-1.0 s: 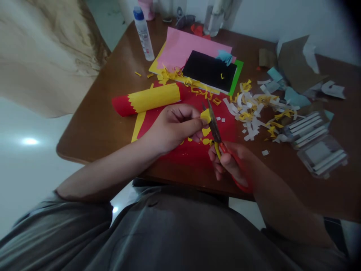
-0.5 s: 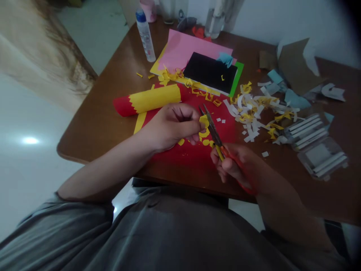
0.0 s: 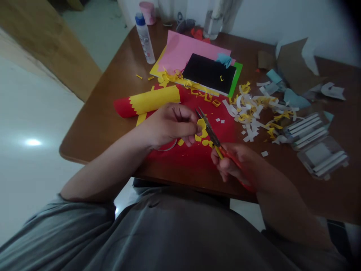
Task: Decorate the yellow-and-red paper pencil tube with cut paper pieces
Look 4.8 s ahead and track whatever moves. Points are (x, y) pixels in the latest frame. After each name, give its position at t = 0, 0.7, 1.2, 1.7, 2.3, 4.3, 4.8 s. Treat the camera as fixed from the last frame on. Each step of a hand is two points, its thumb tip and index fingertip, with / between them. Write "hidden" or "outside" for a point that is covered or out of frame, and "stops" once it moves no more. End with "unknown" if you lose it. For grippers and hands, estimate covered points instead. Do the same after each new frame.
red-and-yellow handled scissors: (217, 145) (222, 139) (228, 128) (232, 121) (225, 128) (245, 141) (245, 141)
left hand: (204, 134)/(196, 131) (204, 135)/(196, 134) (194, 131)/(186, 134) (197, 128)/(193, 129) (199, 126)/(194, 124) unknown
right hand: (218, 161)/(217, 167) (218, 148)/(222, 161) unknown

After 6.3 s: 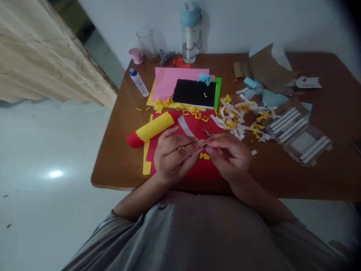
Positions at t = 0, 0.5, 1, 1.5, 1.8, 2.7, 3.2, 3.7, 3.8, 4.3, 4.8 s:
white paper strip: (189, 132) (185, 143) (186, 148) (186, 151) (186, 151) (188, 150) (203, 150) (204, 149) (204, 148) (201, 142) (202, 143)
left hand: (201, 150)/(202, 148) (200, 157)/(207, 161) (198, 162)/(203, 167) (200, 161)/(203, 169) (201, 163)/(205, 170) unknown
right hand: (206, 150)/(207, 148) (205, 160)/(209, 155) (204, 162)/(212, 154) (207, 162)/(214, 158) (208, 162)/(214, 162) (203, 158)/(212, 157) (208, 151)/(212, 151) (209, 149)/(207, 148) (209, 149)/(206, 148) (207, 143)/(207, 143) (207, 146)/(211, 147)

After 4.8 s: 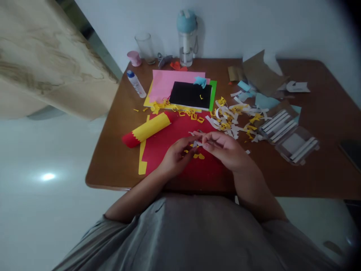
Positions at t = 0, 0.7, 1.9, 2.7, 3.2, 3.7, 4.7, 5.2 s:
yellow-and-red paper pencil tube: (149, 129) (149, 129) (155, 125) (160, 133) (181, 119) (162, 100) (198, 126) (199, 126)
white paper strip: (197, 143) (196, 152) hidden hidden hidden hidden hidden (194, 164)
white paper strip: hidden (190, 141) (169, 149) stops
left hand: (196, 151)/(199, 140) (198, 151)/(194, 135) (165, 128)/(159, 114) (176, 150)/(191, 131) (157, 145)/(138, 119) (171, 115)/(174, 113) (194, 142)/(194, 131) (194, 144)/(194, 131)
right hand: (201, 146)/(205, 147) (199, 155)/(202, 155) (271, 172)/(288, 158) unknown

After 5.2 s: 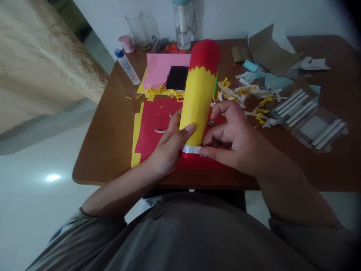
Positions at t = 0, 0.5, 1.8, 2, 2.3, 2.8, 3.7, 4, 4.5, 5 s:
yellow-and-red paper pencil tube: (199, 100) (199, 96) (198, 96) (198, 98) (201, 100) (197, 96) (193, 90) (191, 89) (182, 90) (168, 98)
white paper strip: (193, 150) (198, 151) (202, 154) (203, 154) (201, 154) (204, 153) (210, 149) (208, 152) (204, 149) (222, 131)
left hand: (192, 125)/(193, 112) (199, 149)/(192, 110) (201, 159)/(195, 118) (202, 160)/(195, 119) (204, 162)/(197, 116) (205, 156)/(195, 116) (203, 150)/(197, 119) (202, 154)/(198, 124) (201, 155)/(203, 126) (209, 147)/(198, 124)
right hand: (197, 153)/(209, 126) (199, 153)/(208, 127) (206, 157)/(213, 152) (206, 157)/(211, 156) (206, 158)/(214, 156) (203, 158)/(212, 152) (215, 151)/(227, 147) (215, 154)/(224, 147) (203, 148)/(217, 141) (214, 137)/(217, 134)

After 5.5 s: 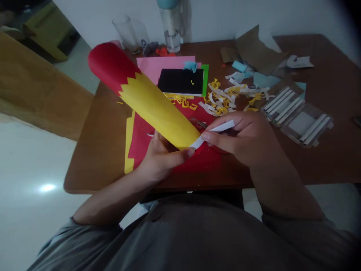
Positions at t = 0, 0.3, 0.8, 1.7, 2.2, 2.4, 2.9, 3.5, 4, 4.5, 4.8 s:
yellow-and-red paper pencil tube: (151, 102) (141, 99) (135, 112) (117, 124) (126, 138) (134, 125) (117, 152) (114, 167) (115, 170) (139, 83) (172, 105)
white paper strip: (209, 133) (209, 135) (205, 128) (203, 139) (198, 135) (196, 132) (199, 134) (200, 134) (197, 127) (203, 141) (206, 148)
left hand: (197, 156)/(184, 120) (196, 159)/(184, 119) (194, 145)/(183, 117) (195, 157)/(172, 118) (195, 155)/(171, 120) (195, 143)/(181, 122) (197, 150)/(170, 127) (199, 150)/(170, 132) (200, 154)/(173, 134) (165, 121)/(147, 102) (172, 132)/(161, 117)
right hand: (195, 141)/(205, 135) (193, 141)/(203, 136) (193, 132)/(205, 136) (199, 132)/(208, 133) (193, 134)/(199, 131) (197, 127)/(199, 127) (201, 132)/(202, 133) (201, 131)/(205, 135) (194, 143)/(214, 121) (191, 131)/(187, 131) (187, 136)/(186, 110)

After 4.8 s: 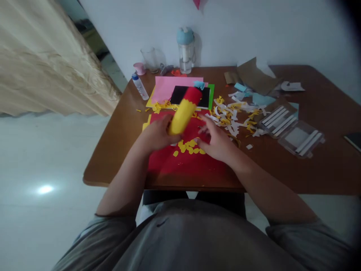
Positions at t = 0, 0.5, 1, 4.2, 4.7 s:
yellow-and-red paper pencil tube: (184, 114) (207, 137) (158, 136) stops
white paper strip: (212, 151) (214, 159) (207, 159) hidden hidden
white paper strip: (174, 144) (175, 128) (202, 134) (207, 152) (207, 154)
left hand: (182, 137)/(174, 124) (182, 130)/(170, 129) (196, 140)/(198, 137) (202, 156)/(201, 153) (201, 159)/(201, 157)
right hand: (195, 141)/(195, 119) (200, 135)/(209, 115) (204, 137)/(208, 139) unknown

